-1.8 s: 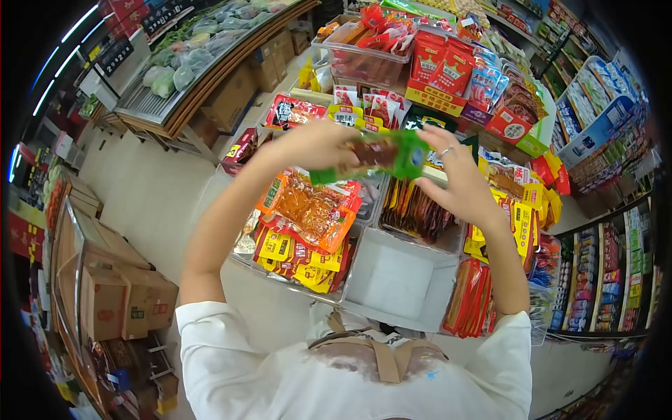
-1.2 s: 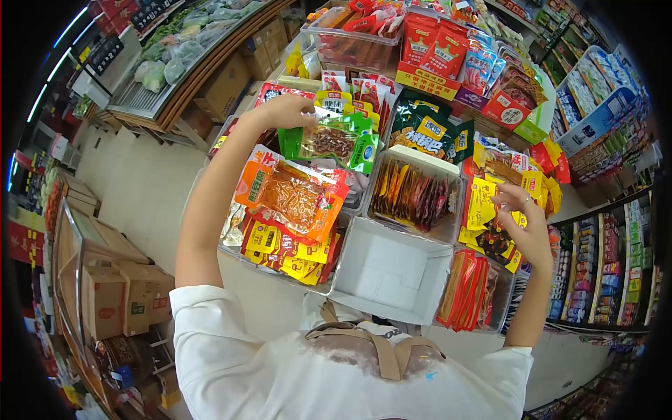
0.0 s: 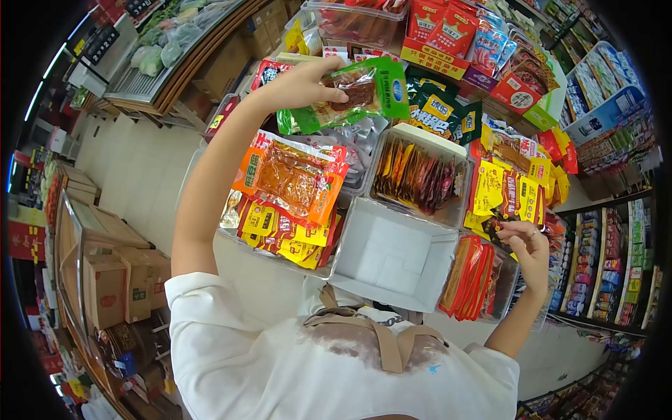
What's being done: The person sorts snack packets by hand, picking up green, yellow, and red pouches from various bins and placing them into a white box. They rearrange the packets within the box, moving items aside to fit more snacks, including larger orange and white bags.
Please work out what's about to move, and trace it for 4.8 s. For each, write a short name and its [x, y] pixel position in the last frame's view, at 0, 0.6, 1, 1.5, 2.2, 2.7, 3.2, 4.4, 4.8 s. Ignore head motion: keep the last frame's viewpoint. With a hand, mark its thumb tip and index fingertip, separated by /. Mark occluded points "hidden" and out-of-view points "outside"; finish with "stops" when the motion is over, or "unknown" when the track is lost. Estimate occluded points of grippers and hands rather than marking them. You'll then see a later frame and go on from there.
green snack pouch with brown contents: [346, 97] [406, 268] [422, 255] [405, 243] [379, 233] [370, 229] [371, 226] [395, 249] [376, 236]
green and white snack pouch: [351, 118] [351, 118] [351, 118] [351, 118] [351, 118] [321, 111] [318, 105] [378, 235] [381, 220]
left hand: [345, 97]/[347, 70] [381, 254]/[396, 247] [399, 262]/[413, 240] [396, 251]/[392, 228] [359, 265]/[369, 236] [302, 111]/[306, 96] [307, 109]/[301, 91] [372, 257]/[379, 247] [358, 230]/[361, 223]
right hand: [511, 238]/[506, 226] [461, 295]/[457, 276] [436, 284]/[452, 240] [401, 255]/[418, 239] [389, 239]/[389, 221] [386, 237]/[387, 218] [382, 234]/[385, 219] [387, 227]/[383, 221] [392, 220]/[384, 217]

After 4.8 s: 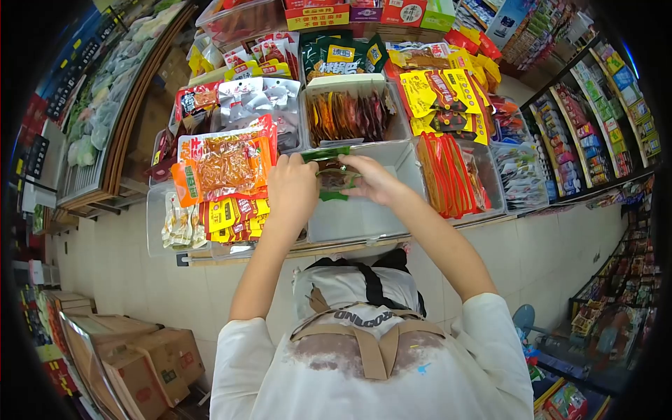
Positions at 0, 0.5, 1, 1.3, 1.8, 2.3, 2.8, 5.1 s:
green and white snack pouch: [327, 155] [341, 159] [343, 158] [327, 158] stops
left hand: [313, 180]/[312, 172] [323, 166]/[327, 151] [314, 163]/[320, 153] [345, 192]/[352, 170] [350, 226]/[352, 212] [353, 226]/[352, 216] [352, 226]/[352, 219] [353, 225]/[350, 221]
right hand: [340, 156]/[334, 161] [344, 161]/[333, 158] [347, 189]/[350, 177] [332, 189]/[332, 175] [332, 185]/[332, 171] [332, 183]/[339, 171] [335, 176]/[350, 164] [345, 178]/[355, 155]

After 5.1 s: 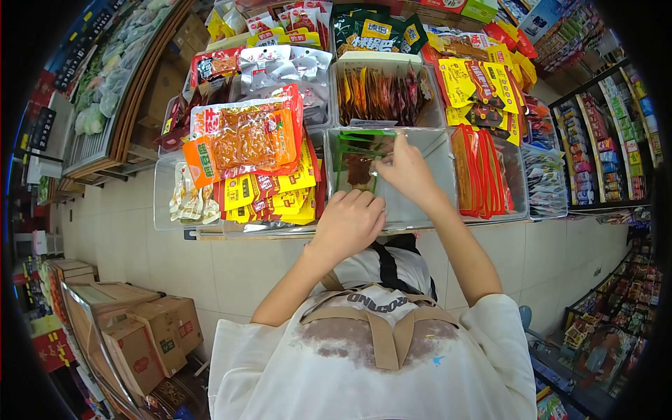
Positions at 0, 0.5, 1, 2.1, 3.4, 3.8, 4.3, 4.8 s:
green snack pouch with brown contents: [357, 166] [356, 166] [358, 166] [364, 171] [376, 153] [369, 155] [368, 157] [361, 147]
left hand: [380, 214]/[377, 209] [380, 214]/[377, 210] [380, 214]/[377, 210] [352, 155]/[352, 141] [365, 177]/[370, 172] [377, 191]/[369, 178] [398, 171]/[374, 167] [377, 161]/[365, 158]
right hand: [375, 162]/[387, 139] [373, 160]/[381, 136] [378, 158]/[384, 140] [376, 158]/[381, 143] [356, 190]/[354, 180] [368, 190]/[367, 185] [377, 193]/[378, 183] [388, 165]/[379, 140]

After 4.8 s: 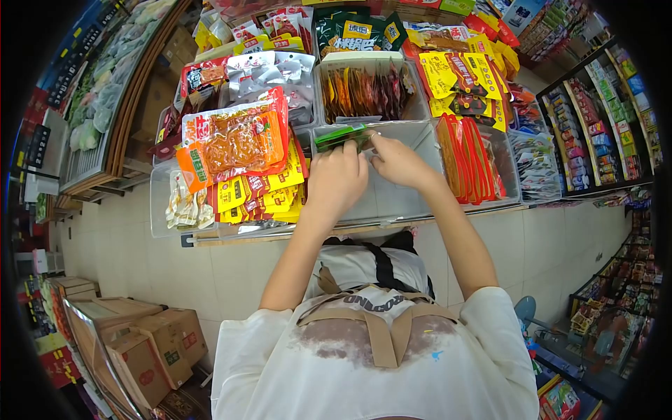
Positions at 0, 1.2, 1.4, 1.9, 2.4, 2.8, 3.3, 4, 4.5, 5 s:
yellow snack pouch with clear window: [444, 42] [465, 18] [505, 1] [415, 142] [375, 160] [380, 159] [378, 154] [363, 152] [345, 155] [356, 161]
left hand: [363, 155]/[351, 154] [358, 161]/[353, 144] [363, 157]/[354, 143] [349, 162]/[351, 149] [362, 168]/[349, 160] [352, 163]/[346, 167] [348, 161]/[345, 165] [355, 189]/[339, 176] [328, 162]/[317, 148] [348, 171]/[343, 138]
right hand: [374, 159]/[364, 136] [492, 4]/[498, 8] outside [427, 130]/[421, 123] [388, 143]/[388, 136] [398, 172]/[406, 157] [381, 176]/[400, 171] [350, 166]/[361, 149] [352, 165]/[367, 147] [359, 167]/[361, 147]

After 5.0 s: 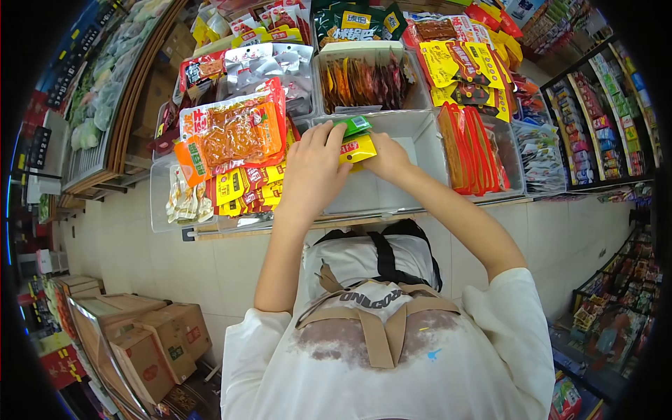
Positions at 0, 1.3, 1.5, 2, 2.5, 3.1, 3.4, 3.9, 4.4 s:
green snack pouch with brown contents: [355, 127] [353, 125] [354, 126] [356, 125] [341, 132] stops
green and white snack pouch: [350, 122] [354, 120] [355, 120] [355, 120] [339, 125] stops
yellow snack pouch with clear window: [356, 151] [350, 150] [348, 153] [349, 152] [342, 144] [340, 146] [339, 149] [337, 148] [334, 152]
red and white snack bag: [436, 29] [436, 29] [436, 29] [436, 29] [436, 29] [436, 29] [436, 29] [436, 31] outside
left hand: [347, 162]/[341, 127] [333, 125]/[335, 118] [335, 126]/[336, 119] [344, 128]/[341, 119] [376, 172]/[364, 161] [371, 161]/[354, 148] [370, 162]/[355, 156] [370, 153]/[359, 152] [367, 158]/[355, 150]
right hand: [360, 158]/[361, 138] [346, 160]/[361, 152] [344, 161]/[360, 159] [348, 163]/[359, 158] [360, 166]/[360, 159] [408, 110]/[399, 115] [481, 13]/[482, 17] [461, 34]/[467, 33] outside

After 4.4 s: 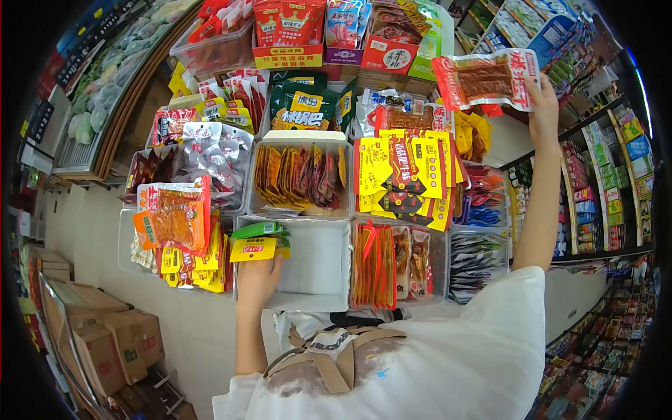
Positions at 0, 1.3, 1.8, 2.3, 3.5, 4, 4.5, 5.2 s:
yellow snack pouch with clear window: [253, 249] [256, 248] [259, 247] [259, 251] [258, 260] stops
red and white snack bag: [487, 81] [295, 177] [248, 203] [263, 215] [258, 221] [264, 224] stops
red and white snack bag: [407, 119] [407, 119] [407, 119] [407, 119] [407, 119] [407, 119] [420, 113] [340, 124]
right hand: [526, 74]/[521, 70] [319, 148]/[322, 139] [247, 186]/[251, 173] [276, 214]/[272, 197] [274, 222]/[273, 211] [435, 103]/[448, 101] [453, 103]/[464, 106] [391, 76]/[390, 70]

